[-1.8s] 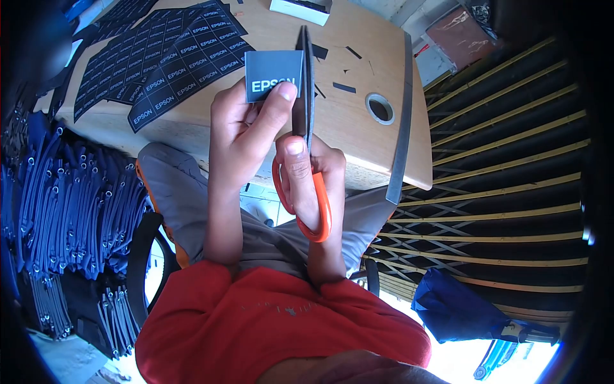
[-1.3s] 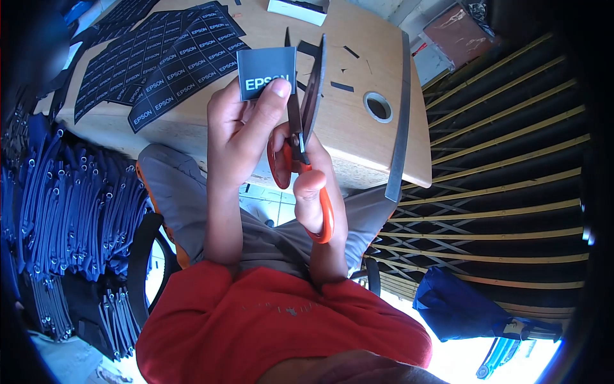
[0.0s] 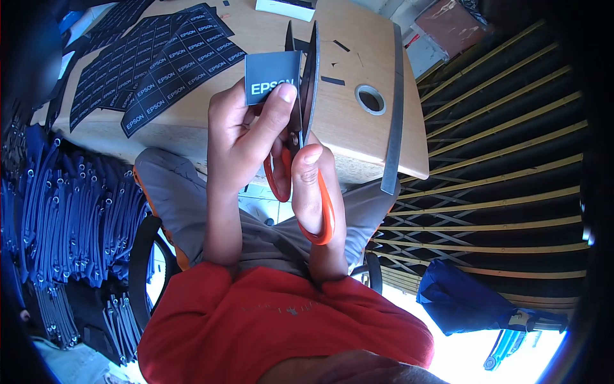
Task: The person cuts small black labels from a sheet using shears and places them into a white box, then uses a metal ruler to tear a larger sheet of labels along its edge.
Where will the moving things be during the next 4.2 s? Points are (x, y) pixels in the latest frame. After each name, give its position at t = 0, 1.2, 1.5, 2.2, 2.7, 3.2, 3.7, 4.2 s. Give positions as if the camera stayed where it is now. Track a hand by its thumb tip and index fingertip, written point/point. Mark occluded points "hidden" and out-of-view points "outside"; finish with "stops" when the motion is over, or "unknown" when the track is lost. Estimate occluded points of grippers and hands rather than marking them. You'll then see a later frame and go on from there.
orange-handled shears: (299, 142) (296, 144) (294, 145) (361, 141) (356, 132) (377, 131) (371, 124) (363, 119)
small black EPSON label: (272, 77) (261, 76) (261, 77) (277, 97) (290, 123) (334, 100) (313, 69) (288, 65)
left hand: (290, 87)/(288, 102) (277, 88)/(278, 103) (276, 88)/(278, 105) (304, 120)/(288, 111) (299, 151)/(305, 142) (307, 100)/(298, 105) (305, 78)/(303, 80) (280, 79)/(274, 80)
right hand: (300, 144)/(275, 148) (279, 144)/(267, 157) (275, 145)/(267, 159) (397, 161)/(319, 122) (318, 131)/(319, 122) (340, 121)/(347, 118) (372, 110)/(340, 111) (401, 119)/(321, 95)

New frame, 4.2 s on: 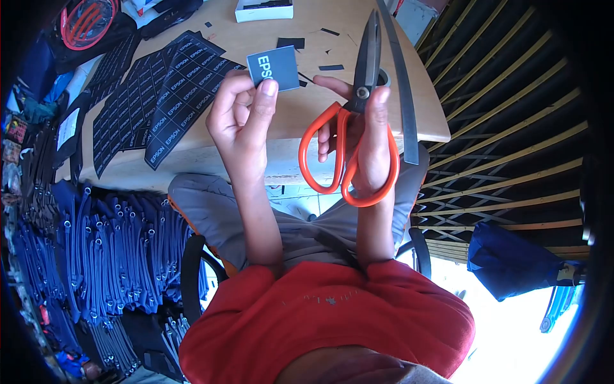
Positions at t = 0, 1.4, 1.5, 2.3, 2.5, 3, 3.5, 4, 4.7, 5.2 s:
orange-handled shears: (361, 98) (461, 130) (478, 146) (466, 125) (442, 116) (398, 103) (403, 110) (376, 120) (322, 126) (371, 110)
small black EPSON label: (273, 69) outside outside hidden hidden hidden hidden hidden hidden hidden
small black EPSON label: (291, 42) (291, 42) (291, 42) (290, 46) (334, 54) (355, 101) (340, 95) (280, 69) (248, 82) (288, 72)
left hand: (271, 84)/(266, 86) outside outside (283, 44)/(281, 43) (325, 47)/(326, 52) (351, 94)/(351, 98) (358, 116)/(363, 105) (301, 79)/(306, 88) (266, 87)/(271, 89) (305, 83)/(312, 91)
right hand: (395, 87)/(316, 87) (462, 124)/(422, 113) (483, 143)/(445, 125) (465, 117)/(434, 114) (427, 105)/(408, 103) (367, 105)/(364, 111) (375, 110)/(368, 110) (375, 138)/(339, 122) (367, 158)/(287, 126) (419, 113)/(328, 91)

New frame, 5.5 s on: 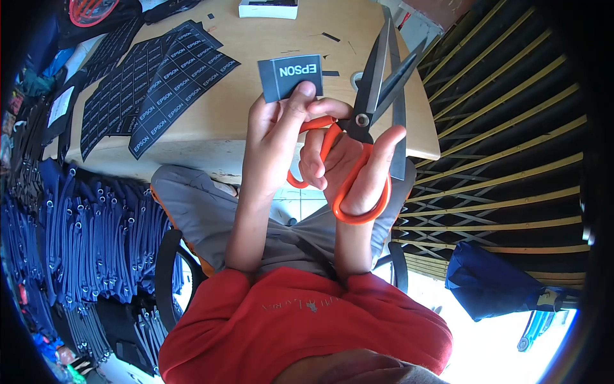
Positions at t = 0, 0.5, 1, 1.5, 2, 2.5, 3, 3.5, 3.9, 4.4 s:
orange-handled shears: (362, 122) (359, 123) (316, 134) (293, 137) (284, 141) (287, 142) (292, 143) stops
small black EPSON label: (291, 77) (300, 82) (283, 89) (245, 91) (217, 98) (220, 99) (222, 101) (217, 100) stops
left hand: (306, 88)/(314, 92) (302, 89)/(309, 91) (296, 93)/(298, 96) (276, 89)/(281, 96) (263, 88)/(266, 94) (266, 91)/(269, 92) (264, 92)/(270, 99) (263, 95)/(267, 103) stops
right hand: (411, 128)/(315, 110) (369, 110)/(334, 143) (312, 160)/(302, 154) (302, 165)/(269, 144) (287, 170)/(260, 143) (285, 159)/(261, 141) (279, 153)/(265, 154) (274, 155)/(263, 158) (276, 155)/(267, 169) (276, 155)/(268, 172)

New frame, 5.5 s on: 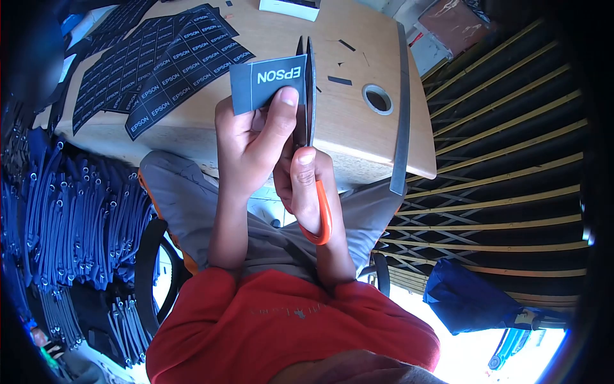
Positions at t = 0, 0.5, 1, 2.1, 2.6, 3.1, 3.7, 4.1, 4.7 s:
orange-handled shears: (305, 148) (308, 149) (383, 156) (397, 151) (331, 148) (311, 144) stops
small black EPSON label: (269, 83) (266, 82) (320, 134) (345, 120) (291, 80) (299, 83) (301, 86) (301, 87) (295, 87)
left hand: (290, 91)/(290, 110) (288, 93)/(289, 108) (327, 163)/(323, 164) (345, 142)/(343, 140) (291, 87)/(297, 109) (302, 88)/(300, 98) (308, 93)/(305, 102) (308, 95)/(305, 105) (303, 94)/(305, 111)
right hand: (294, 151)/(276, 174) (336, 180)/(293, 173) (351, 144)/(342, 132) (364, 139)/(362, 132) (344, 193)/(301, 139) (307, 169)/(285, 140) (309, 159)/(291, 164) (309, 154)/(287, 163) (305, 151)/(290, 176)

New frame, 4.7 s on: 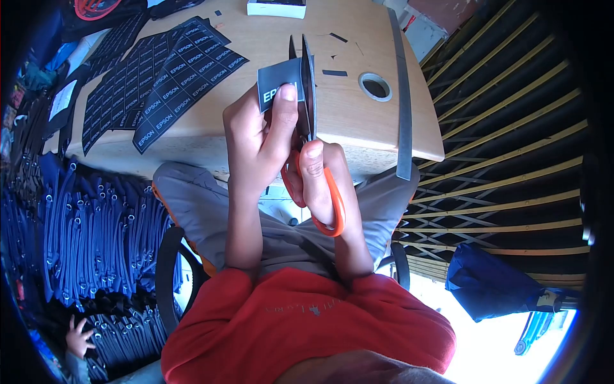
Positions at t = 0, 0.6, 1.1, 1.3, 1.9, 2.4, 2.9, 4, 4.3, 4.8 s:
orange-handled shears: (307, 140) (319, 143) (316, 140) (317, 140) (323, 137) (319, 137) (308, 142) (306, 141) (305, 141) (370, 147)
small black EPSON label: (280, 84) (276, 84) (281, 84) (289, 87) (300, 90) (285, 83) (280, 83) (279, 82) (281, 87) (283, 95)
left hand: (287, 90)/(293, 106) (286, 89)/(289, 103) (290, 90)/(290, 111) (297, 92)/(296, 111) (311, 97)/(309, 109) (298, 91)/(298, 109) (291, 88)/(292, 103) (290, 88)/(292, 100) unknown
right hand: (298, 143)/(290, 171) (309, 137)/(294, 169) (323, 161)/(295, 140) (318, 156)/(292, 142) (309, 136)/(292, 154) (322, 146)/(298, 148) (298, 156)/(290, 155) (297, 142)/(288, 161) (296, 141)/(286, 164) (377, 145)/(332, 140)

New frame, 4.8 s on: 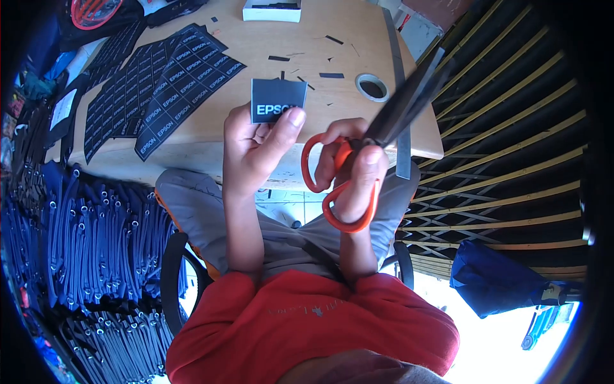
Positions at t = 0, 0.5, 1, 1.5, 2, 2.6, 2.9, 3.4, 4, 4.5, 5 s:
orange-handled shears: (365, 148) (451, 172) (458, 168) (434, 144) (444, 152) (453, 154) (461, 162) (459, 160) (460, 161) (445, 167) (349, 210)
small black EPSON label: (278, 100) outside hidden hidden hidden hidden hidden hidden hidden hidden hidden
black sheet of EPSON labels: (184, 89) (184, 89) (184, 89) (237, 74) (271, 76) (271, 65) (296, 78) hidden hidden (271, 78) (272, 93)
left hand: (296, 114)/(293, 126) outside (231, 14)/(209, 17) (241, 173)/(242, 115) (269, 97)/(251, 66) (274, 79)/(257, 55) (294, 90)/(286, 59) unknown
right hand: (371, 146)/(328, 142) (474, 180)/(424, 148) (476, 171)/(431, 146) (453, 144)/(406, 129) (455, 150)/(414, 135) (460, 149)/(424, 139) (464, 154)/(430, 143) (460, 150)/(426, 144) (462, 152)/(429, 145) (492, 182)/(408, 160) (366, 193)/(331, 223)

